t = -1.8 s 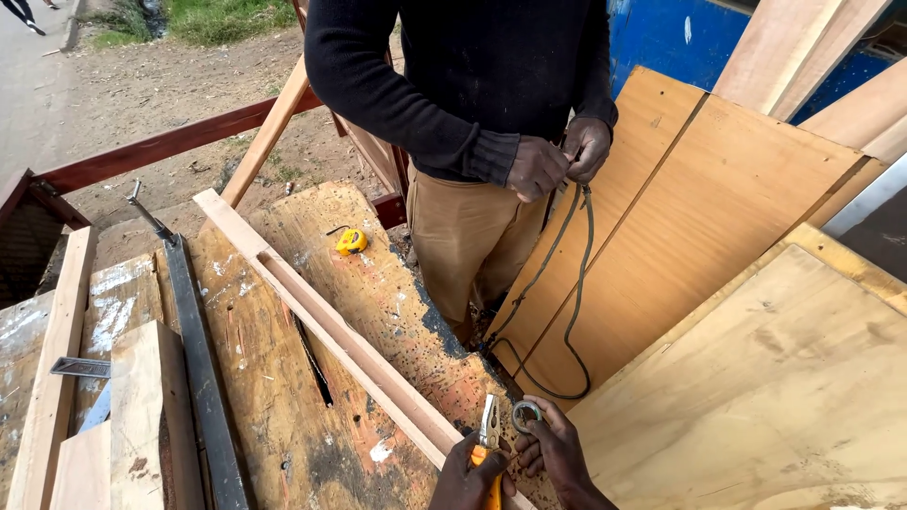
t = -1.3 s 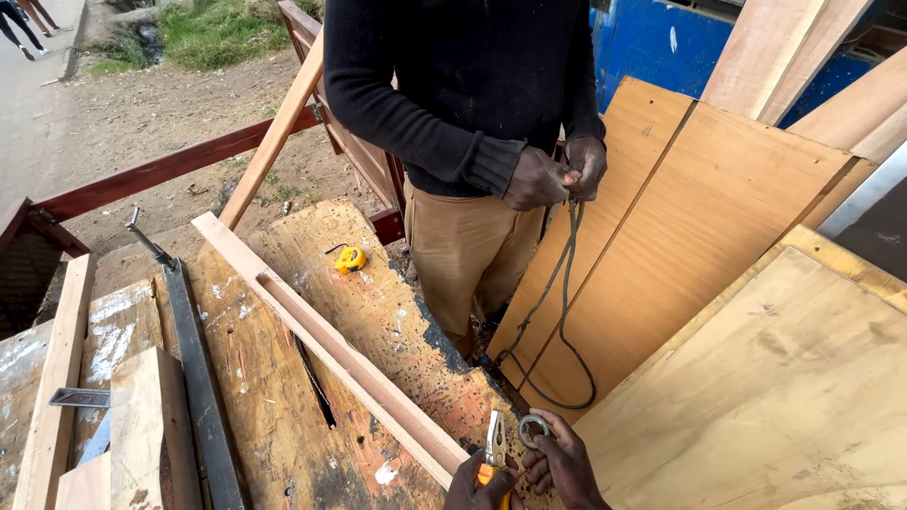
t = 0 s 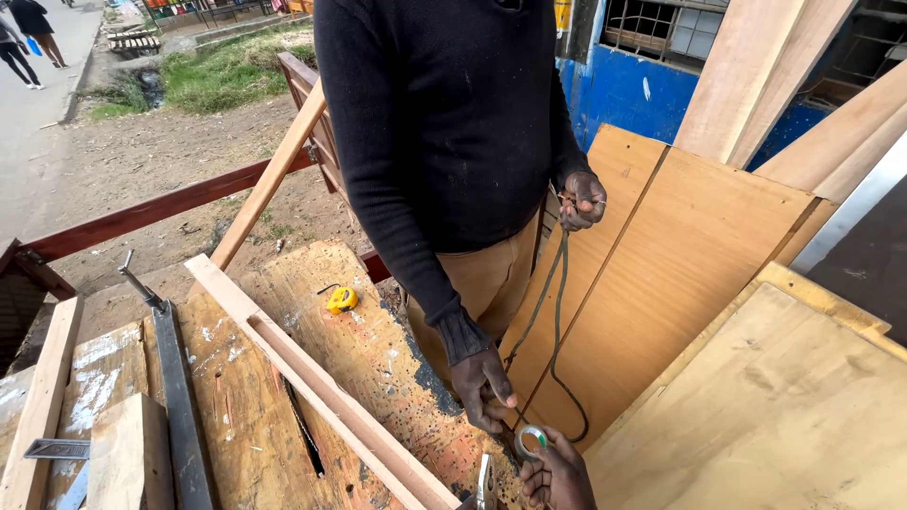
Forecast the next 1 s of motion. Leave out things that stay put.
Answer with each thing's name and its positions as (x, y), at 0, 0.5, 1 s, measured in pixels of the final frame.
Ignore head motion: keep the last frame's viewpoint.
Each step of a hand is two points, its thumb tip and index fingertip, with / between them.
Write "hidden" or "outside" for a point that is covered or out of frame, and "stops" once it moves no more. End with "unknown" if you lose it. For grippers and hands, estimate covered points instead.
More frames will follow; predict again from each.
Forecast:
roll of electrical tape: (531, 441) (528, 317) (528, 317)
right hand: (537, 444)/(531, 429) (542, 402)/(537, 380) outside/(474, 493)

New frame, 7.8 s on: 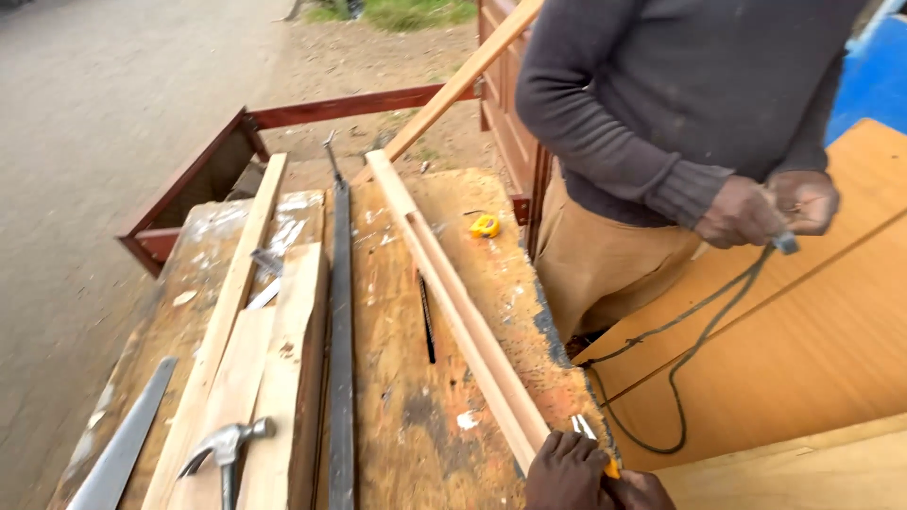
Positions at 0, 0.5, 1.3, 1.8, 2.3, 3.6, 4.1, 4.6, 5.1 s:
yellow-handled pliers: (595, 446) (584, 423) (583, 423) (585, 430) (603, 449) hidden (620, 481) (603, 474) (590, 478)
left hand: (606, 478)/(602, 461) (589, 455)/(587, 432) (587, 447)/(593, 432) (568, 428)/(578, 391) (583, 414)/(587, 395) unknown
right hand: (600, 474)/(599, 491) (585, 440)/(597, 464) (590, 447)/(592, 466) (587, 444)/(593, 467) (609, 474)/(598, 468) unknown

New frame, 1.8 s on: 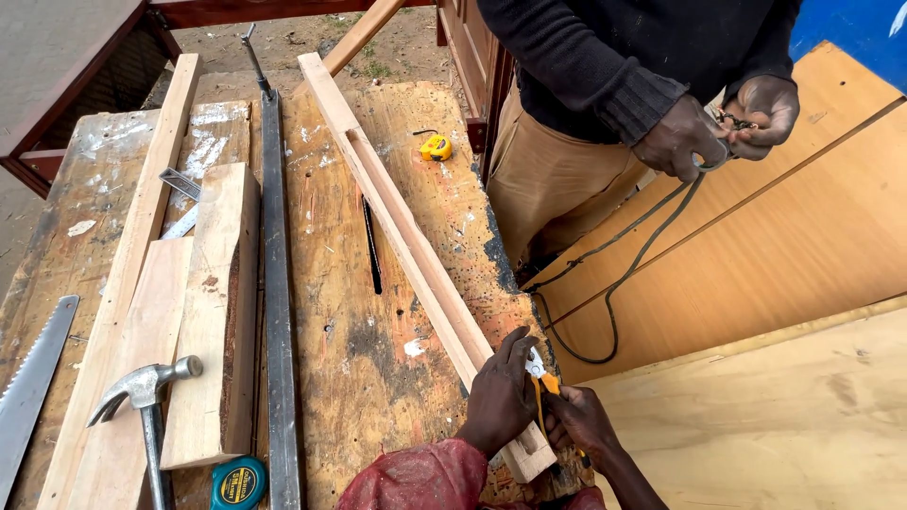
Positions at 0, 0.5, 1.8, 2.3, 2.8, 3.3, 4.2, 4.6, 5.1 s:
yellow-handled pliers: (541, 380) (558, 398) hidden (572, 429) (556, 423) (543, 427) (540, 420) (545, 421) (552, 428)
left hand: (524, 379)/(536, 342) (539, 365)/(544, 346) unknown
right hand: (542, 393)/(547, 414) (563, 421)/(553, 415) unknown

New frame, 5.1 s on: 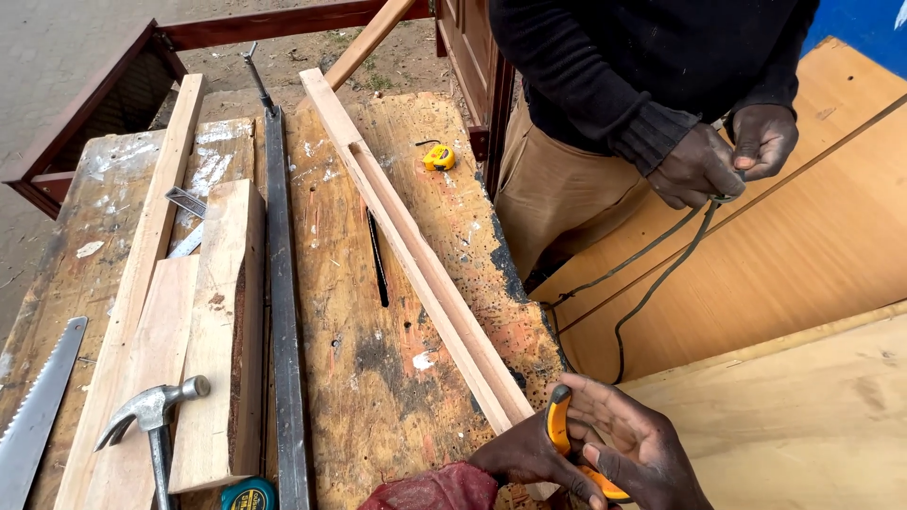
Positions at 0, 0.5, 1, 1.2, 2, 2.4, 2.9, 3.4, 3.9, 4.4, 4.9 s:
left hand: (598, 507)/(620, 457) (602, 484)/(591, 463) (599, 483)/(599, 456) (602, 482)/(597, 456) (605, 479)/(601, 455) stops
right hand: (585, 444)/(568, 381) (607, 422)/(585, 402) (618, 412)/(593, 401) (623, 414)/(595, 403) stops

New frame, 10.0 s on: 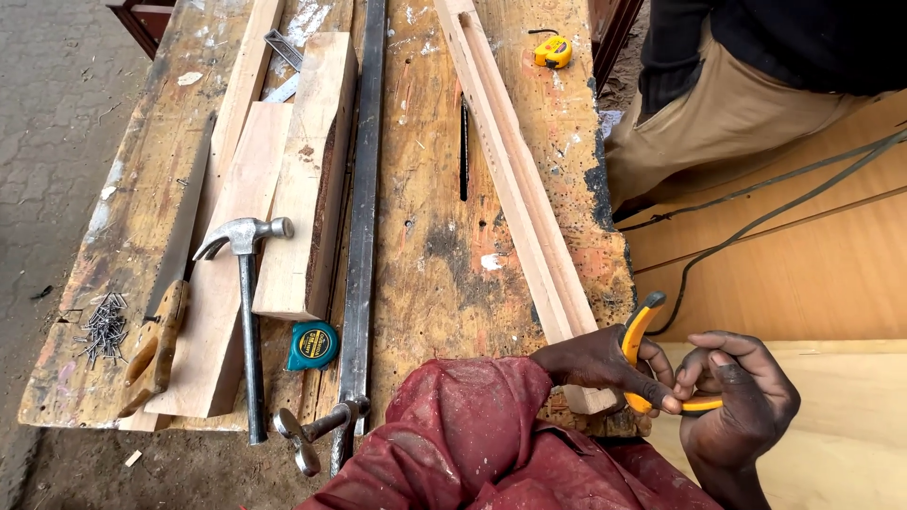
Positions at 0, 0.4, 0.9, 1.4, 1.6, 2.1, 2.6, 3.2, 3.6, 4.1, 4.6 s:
yellow-handled pliers: (643, 368) (643, 368) (641, 367) (644, 365) (646, 364) (646, 365) (650, 363) (649, 364) (642, 362) (632, 365) (632, 339)
left hand: (673, 410)/(678, 380) (672, 411)/(672, 397) (672, 409)/(684, 364) (671, 408)/(673, 389) (671, 405)/(674, 369) (673, 406)/(673, 390) (675, 406)/(674, 391) (684, 390)/(673, 385) (676, 370)/(669, 374) (653, 374)/(670, 367) (648, 357)/(660, 352)
right hand: (720, 360)/(695, 340) (718, 358)/(697, 340) (718, 358)/(699, 338) (721, 356)/(699, 338) (722, 357)/(698, 340) (726, 356)/(699, 340) (729, 355)/(699, 337) (730, 354)/(702, 335) (717, 354)/(717, 310) (694, 381)/(677, 280) (697, 372)/(656, 290)

